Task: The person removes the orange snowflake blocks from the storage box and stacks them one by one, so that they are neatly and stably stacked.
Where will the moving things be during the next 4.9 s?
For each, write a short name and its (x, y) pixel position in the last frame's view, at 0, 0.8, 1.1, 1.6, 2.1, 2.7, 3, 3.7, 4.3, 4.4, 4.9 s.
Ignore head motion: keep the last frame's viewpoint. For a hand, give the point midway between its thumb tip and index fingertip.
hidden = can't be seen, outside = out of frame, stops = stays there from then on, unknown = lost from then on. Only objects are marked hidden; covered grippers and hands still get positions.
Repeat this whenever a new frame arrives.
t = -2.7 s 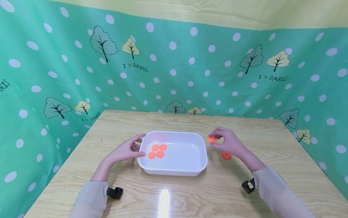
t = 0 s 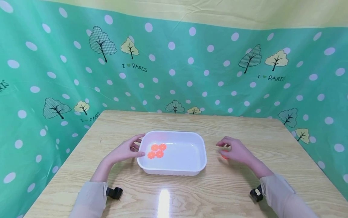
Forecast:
orange snowflake block: (159, 154) (159, 154) (159, 154) (159, 154) (159, 154) (159, 154) (160, 154) (163, 158) (164, 158) (164, 157) (171, 150)
right hand: (217, 149) (194, 145) (183, 148) (167, 153) (160, 158) (157, 157) (157, 158) (160, 160) (161, 161) (161, 161) (166, 154)

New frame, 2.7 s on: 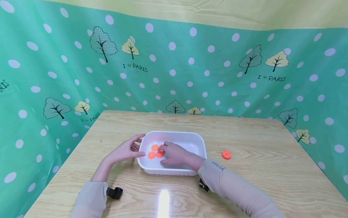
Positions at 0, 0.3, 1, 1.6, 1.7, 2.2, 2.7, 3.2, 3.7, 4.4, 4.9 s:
orange snowflake block: (160, 154) (161, 154) (164, 158) (164, 158) (165, 158) (171, 151) (185, 145) (199, 142) (214, 145) (225, 152) (226, 153)
right hand: (157, 158) (157, 158) (160, 160) (161, 161) (161, 161) (167, 154) (181, 148) (195, 145) (211, 147) (223, 154) (224, 155)

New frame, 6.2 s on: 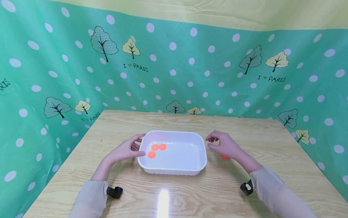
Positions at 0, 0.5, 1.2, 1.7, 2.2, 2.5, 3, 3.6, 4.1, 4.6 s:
orange snowflake block: (163, 147) (163, 147) (163, 147) (163, 147) (163, 147) (163, 147) (164, 150) (164, 152) (167, 147) (175, 145)
right hand: (205, 143) (187, 144) (166, 150) (160, 150) (159, 151) (158, 151) (160, 153) (161, 155) (163, 149) (171, 148)

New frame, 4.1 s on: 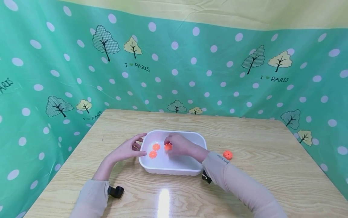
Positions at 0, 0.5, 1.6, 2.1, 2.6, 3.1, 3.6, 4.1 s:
orange snowflake block: (168, 147) (176, 146) (210, 142) (221, 147) (228, 150) (228, 154) stops
right hand: (164, 149) (172, 148) (206, 144) (218, 149) (225, 153) (226, 156) (226, 155) (220, 149)

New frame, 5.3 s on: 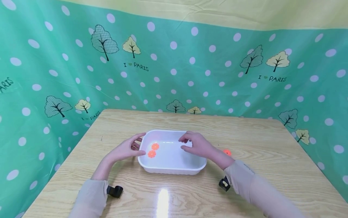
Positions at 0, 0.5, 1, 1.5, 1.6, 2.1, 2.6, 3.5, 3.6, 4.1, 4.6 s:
orange snowflake block: (152, 154) (152, 154) (152, 154) (152, 154) (152, 154) (152, 154) (153, 155) (153, 156) (154, 156) (155, 155) (160, 152)
right hand: (178, 146) (165, 151) (155, 155) (149, 154) (149, 154) (149, 156) (149, 158) (151, 159) (152, 160) (152, 158) (156, 154)

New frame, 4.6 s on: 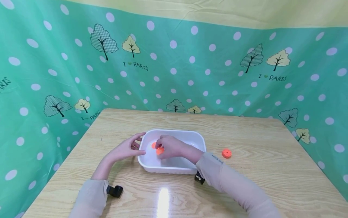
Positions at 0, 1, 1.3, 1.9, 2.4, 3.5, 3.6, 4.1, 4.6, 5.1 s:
orange snowflake block: (160, 151) (185, 146) (192, 145) (206, 146) (219, 148) (227, 152) (227, 152) (225, 154) (225, 154) hidden
right hand: (156, 154) (181, 149) (188, 147) (202, 148) (215, 150) (225, 153) (225, 154) (223, 151) (209, 144) (189, 144)

